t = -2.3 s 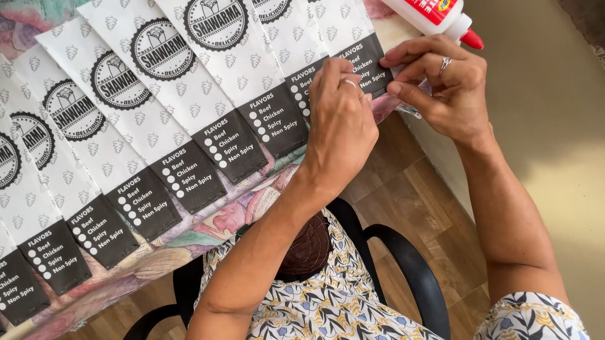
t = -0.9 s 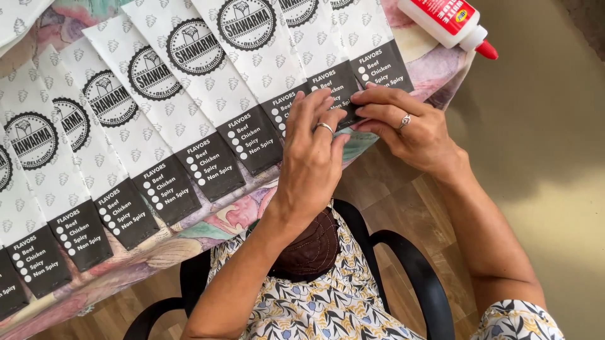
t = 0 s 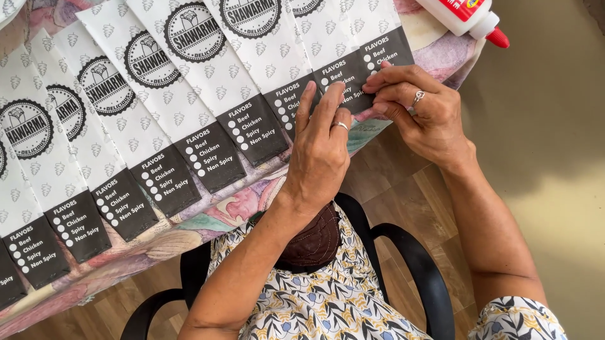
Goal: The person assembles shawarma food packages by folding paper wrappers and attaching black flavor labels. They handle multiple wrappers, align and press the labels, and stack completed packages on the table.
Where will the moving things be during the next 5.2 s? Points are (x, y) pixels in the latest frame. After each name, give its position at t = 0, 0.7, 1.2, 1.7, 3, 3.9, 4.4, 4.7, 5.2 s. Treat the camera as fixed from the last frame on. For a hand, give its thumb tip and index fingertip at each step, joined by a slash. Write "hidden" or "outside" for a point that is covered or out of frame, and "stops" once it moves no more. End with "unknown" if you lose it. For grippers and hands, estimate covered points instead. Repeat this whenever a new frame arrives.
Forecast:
white and black shawarma wrapper: (317, 17) (321, 31) (320, 26) (321, 36) stops
white and black shawarma wrapper: (260, 28) (260, 28) (260, 28) (260, 28) (268, 46) (265, 44) (276, 45) stops
white and black shawarma wrapper: (206, 52) (206, 52) (206, 52) (206, 52) (206, 52) (206, 52) (206, 52) (221, 61) (223, 64)
left hand: (343, 111)/(343, 122) (343, 114)/(330, 106) (353, 108)/(337, 99) (336, 121)/(345, 106) (302, 135)/(284, 131) (291, 144)/(298, 126) (269, 169)/(253, 150) (273, 172)/(264, 162) (261, 160)/(256, 166)
right hand: (375, 96)/(376, 103) (366, 86)/(377, 86) (365, 85)/(377, 90) (387, 82)/(367, 92) (302, 121)/(319, 98) (315, 113)/(315, 112) (279, 162)/(271, 142) (288, 158)/(285, 155) (279, 146)/(287, 149)

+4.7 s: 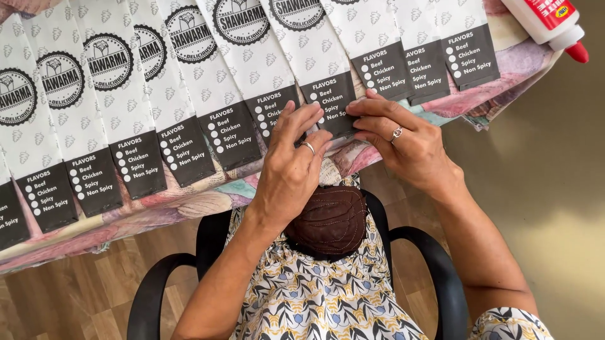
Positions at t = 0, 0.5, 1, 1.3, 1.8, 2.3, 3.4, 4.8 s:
white and black shawarma wrapper: (250, 40) (250, 40) (250, 40) (250, 40) (250, 40) (251, 49) (251, 53) (256, 52)
white and black shawarma wrapper: (201, 57) (201, 57) (201, 57) (201, 57) (201, 57) (201, 57) (201, 57) (202, 69)
left hand: (332, 145)/(328, 132) (325, 130)/(320, 135) (317, 135)/(313, 122) (339, 124)/(320, 113) (289, 161)/(275, 138) (282, 163)/(277, 150) (285, 139)/(263, 130) (243, 175)/(233, 167)
right hand: (359, 130)/(357, 127) (350, 117)/(359, 122) (351, 108)/(353, 109) (350, 110)/(352, 109) (311, 148)/(309, 130) (303, 148)/(301, 143) (297, 129)/(299, 127) (257, 164)/(254, 161)

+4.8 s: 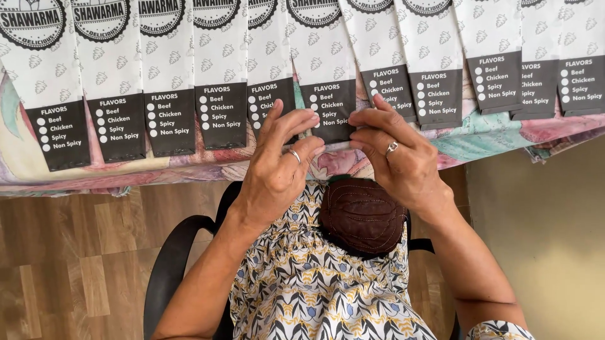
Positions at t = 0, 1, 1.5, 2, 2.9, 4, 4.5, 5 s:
white and black shawarma wrapper: (319, 28) (319, 33) (313, 33) (266, 44) stops
white and black shawarma wrapper: (265, 30) (265, 30) (265, 30) (260, 36) (264, 44) stops
white and black shawarma wrapper: (217, 32) (217, 32) (217, 32) (217, 32) (217, 32) (217, 32) (217, 49) (215, 53)
left hand: (324, 148)/(319, 138) (333, 123)/(311, 117) (302, 129)/(308, 119) (263, 153)/(256, 140) (254, 143)/(242, 135) (197, 159)/(182, 143) (207, 159)/(205, 154) (203, 144)/(193, 152)
right hand: (356, 140)/(351, 136) (350, 121)/(352, 116) (349, 122)/(346, 117) (281, 153)/(278, 136) (265, 136)/(278, 124) (273, 139)/(247, 131) (230, 155)/(232, 149) (236, 146)/(233, 136)

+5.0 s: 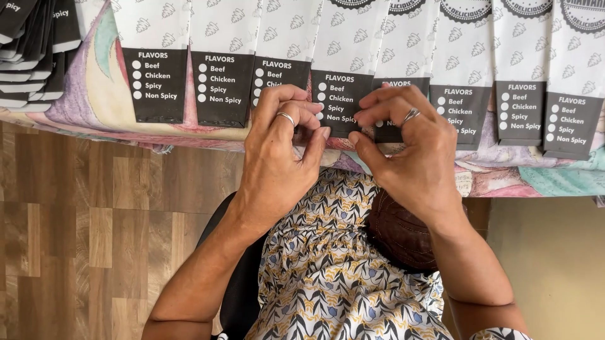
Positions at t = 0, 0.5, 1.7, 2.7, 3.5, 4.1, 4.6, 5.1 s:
white and black shawarma wrapper: (290, 19) (290, 19) (287, 21) (284, 27) (280, 23) (270, 13) stops
left hand: (320, 124)/(313, 132) (317, 114)/(311, 97) (273, 136)/(265, 132) (268, 121)/(246, 110) (242, 113)/(248, 99) (205, 130)/(194, 120) (197, 120)/(187, 130) (183, 114)/(164, 101)
right hand: (353, 133)/(360, 122) (352, 125)/(363, 120) (291, 141)/(296, 134) (288, 124)/(295, 115) (296, 124)/(296, 115) (228, 137)/(229, 121) (229, 123)/(232, 127) (229, 123)/(228, 110)

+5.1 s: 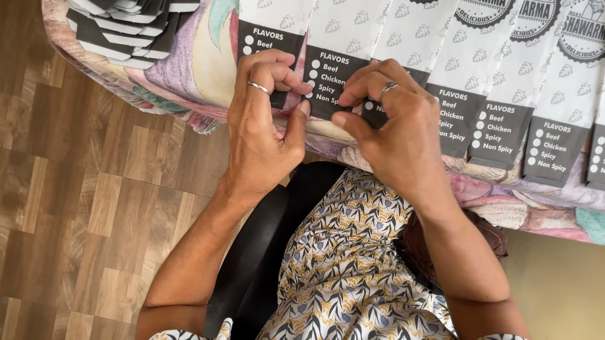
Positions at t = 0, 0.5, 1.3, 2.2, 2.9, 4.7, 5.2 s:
white and black shawarma wrapper: (350, 19) (354, 11) outside stops
white and black shawarma wrapper: (276, 11) (276, 11) outside (277, 3) outside outside outside
left hand: (298, 100)/(294, 84) (302, 96)/(298, 75) (252, 96)/(242, 95) (240, 84)/(223, 64) (250, 82)/(207, 52) (311, 29)/(273, 3) (313, 29)/outside
right hand: (332, 118)/(342, 104) (345, 117)/(348, 103) (287, 105)/(286, 104) (268, 93)/(281, 76) (274, 87)/(286, 84) outside unknown

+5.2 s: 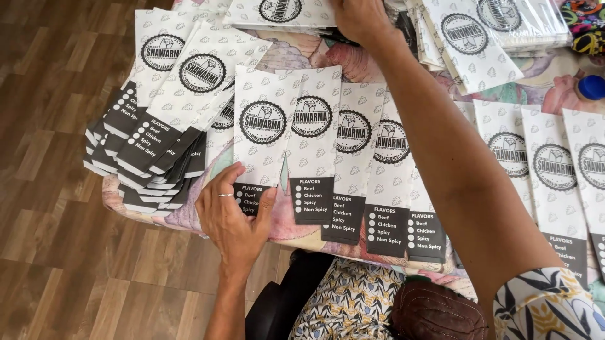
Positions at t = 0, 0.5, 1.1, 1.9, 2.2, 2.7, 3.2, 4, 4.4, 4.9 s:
white and black shawarma wrapper: hidden hidden outside outside (602, 227) hidden hidden hidden hidden hidden
white and black shawarma wrapper: hidden hidden outside outside (579, 219) hidden hidden hidden hidden hidden
white and black shawarma wrapper: (597, 184) (597, 184) (597, 184) (596, 192) (521, 185) (482, 174) hidden hidden hidden hidden
white and black shawarma wrapper: (556, 189) (556, 189) (556, 189) (561, 191) (486, 178) hidden hidden hidden hidden hidden
white and black shawarma wrapper: (312, 138) (312, 138) (312, 138) (325, 133) (372, 133) (396, 120) (410, 122) (399, 132) (398, 136) (374, 128)
white and black shawarma wrapper: (260, 142) (260, 142) (268, 137) (341, 157) (400, 170) (402, 160) (434, 181) (460, 171) (450, 182) (450, 182)
left hand: (275, 187)/(244, 171) (277, 189)/(240, 168) (277, 187)/(244, 163) (388, 181)/(339, 149) (409, 165)/(356, 132) (418, 174)/(386, 122) (433, 163)/(407, 120) (379, 135)/(403, 92) (407, 184)/(375, 128) (404, 193)/(368, 139)

